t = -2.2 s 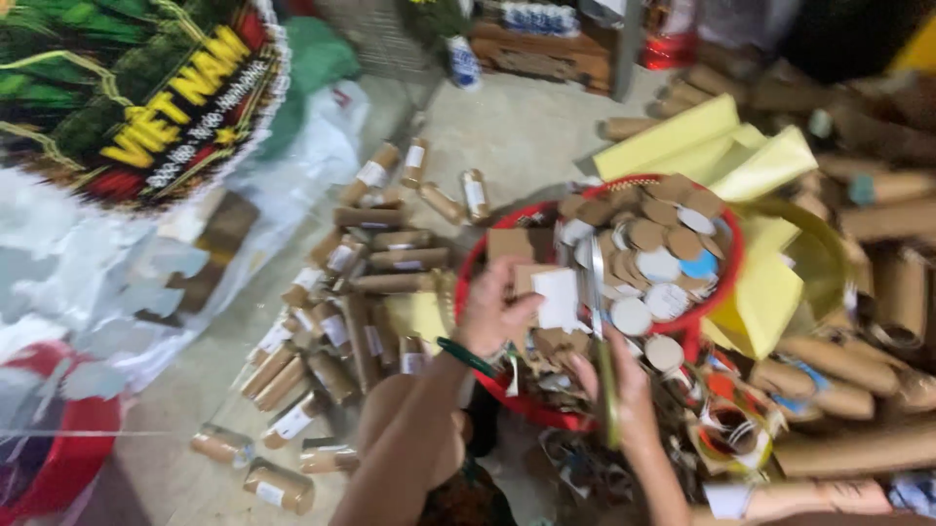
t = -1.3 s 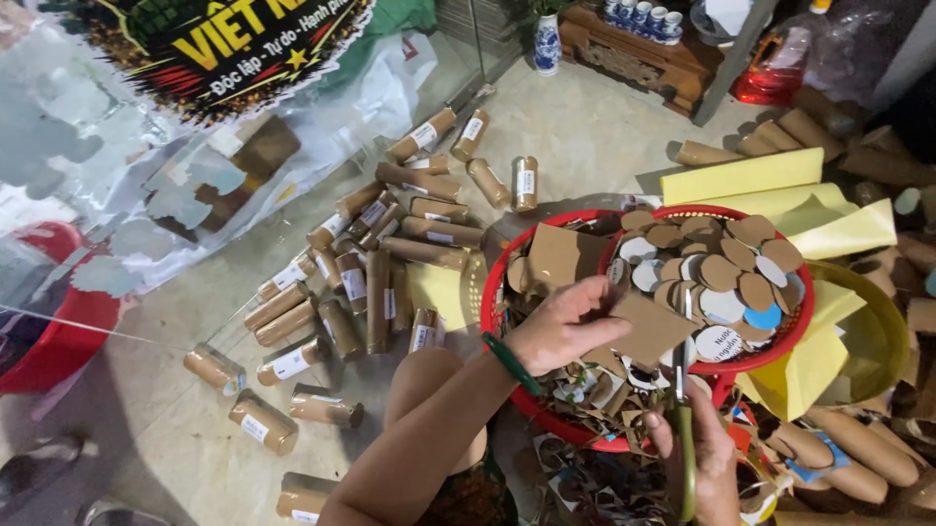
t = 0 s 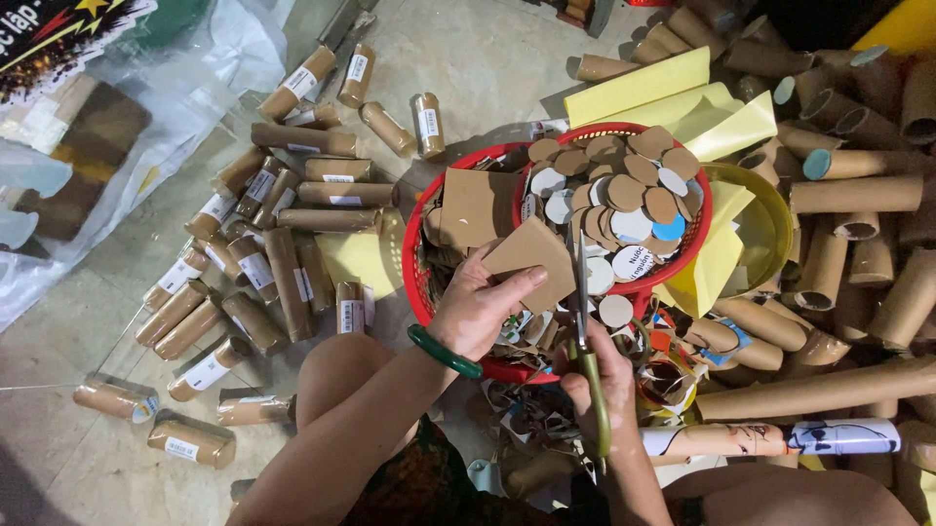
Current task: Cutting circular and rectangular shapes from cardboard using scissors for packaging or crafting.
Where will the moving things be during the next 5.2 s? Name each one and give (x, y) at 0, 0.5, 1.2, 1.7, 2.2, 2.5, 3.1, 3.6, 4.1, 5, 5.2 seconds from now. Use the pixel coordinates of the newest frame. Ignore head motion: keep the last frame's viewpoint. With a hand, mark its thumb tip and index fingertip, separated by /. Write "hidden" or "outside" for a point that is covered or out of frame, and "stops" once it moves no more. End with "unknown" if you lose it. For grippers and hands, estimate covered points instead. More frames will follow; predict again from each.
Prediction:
scissors with olive-green handles: (584, 348) (584, 354) (582, 354) (582, 358) (576, 359) (568, 361) (565, 365) (559, 363) (563, 361) stops
brown cardboard piece: (532, 266) (525, 269) (529, 286) (524, 291) (515, 299) (512, 316) (511, 303) (506, 304) (510, 293) (515, 296) (519, 314)
left hand: (536, 277)/(536, 245) (531, 284)/(536, 255) (535, 297)/(548, 275) (528, 304)/(538, 278) (517, 305)/(526, 284) (515, 324)/(524, 305) (509, 308)/(505, 282) (504, 300)/(499, 285) (513, 299)/(514, 290) (514, 301)/(521, 286) (516, 314)/(527, 297)
right hand: (569, 383)/(568, 318) (592, 398)/(558, 339) (577, 401)/(561, 329) (590, 411)/(556, 343) (585, 408)/(551, 342) (583, 424)/(547, 338) (581, 414)/(533, 354) (574, 418)/(526, 349) (570, 405)/(529, 343) (583, 405)/(540, 350) (583, 412)/(539, 347)

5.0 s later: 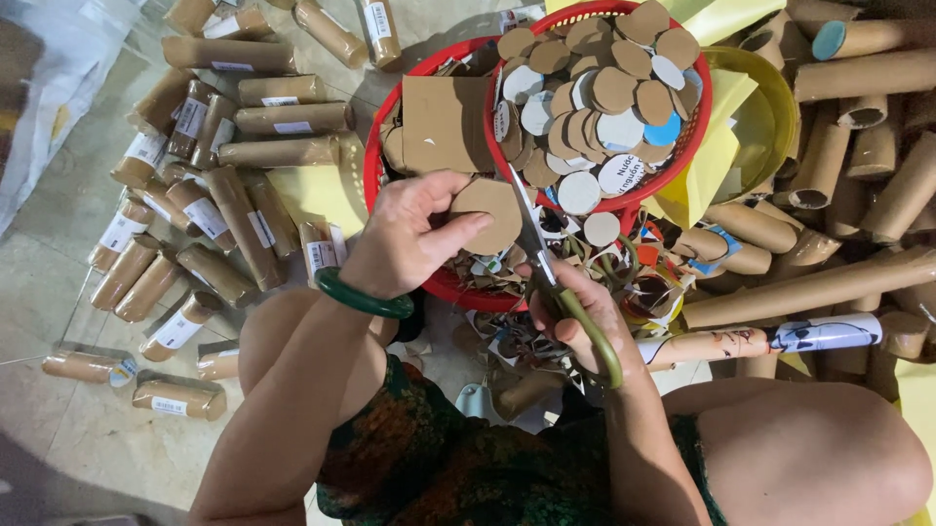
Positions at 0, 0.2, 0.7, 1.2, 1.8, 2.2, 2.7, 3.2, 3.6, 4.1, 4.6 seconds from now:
scissors with olive-green handles: (554, 285) (550, 289) (547, 292) (547, 299) (574, 321) (567, 304) (561, 309) (576, 317) (616, 326) (621, 319) (643, 325)
brown cardboard piece: (486, 216) (493, 237) (488, 246) (476, 242) hidden hidden hidden hidden hidden hidden hidden
white cardboard disc: (579, 193) (579, 193) (579, 193) (579, 193) (579, 193) (548, 208) (521, 221) (501, 231) (557, 250) (556, 252) (563, 242)
left hand: (485, 223)/(492, 204) (489, 239)/(500, 216) (486, 238)/(488, 230) (483, 229)/(465, 220) (542, 138)/(530, 134) (465, 170)/(468, 174) (498, 247)/(477, 209) (503, 227)/(494, 215) (580, 255)/(567, 241) (562, 256)/(557, 229) (570, 256)/(569, 225)
right hand: (570, 334)/(521, 271) (570, 345)/(519, 270) (569, 344)/(511, 273) (537, 335)/(523, 290) (568, 333)/(547, 313) (562, 306)/(551, 311) (549, 311)/(548, 316) (562, 321)/(552, 313) (606, 319)/(583, 331) (611, 316)/(600, 313) (633, 320)/(629, 306)

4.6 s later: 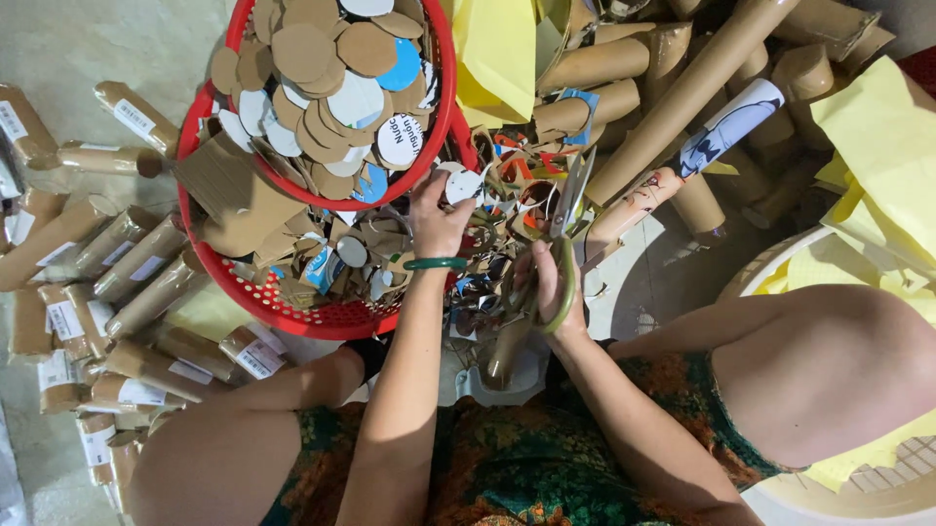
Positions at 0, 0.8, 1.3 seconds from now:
scissors with olive-green handles: (557, 238) (545, 242) (538, 240)
white cardboard disc: (464, 187) (477, 201) (297, 53)
left hand: (471, 202)/(448, 175) (474, 197)/(464, 196) (275, 69)/(262, 57)
right hand: (540, 243)/(537, 225) (526, 246)/(521, 248) (518, 247)/(514, 262)

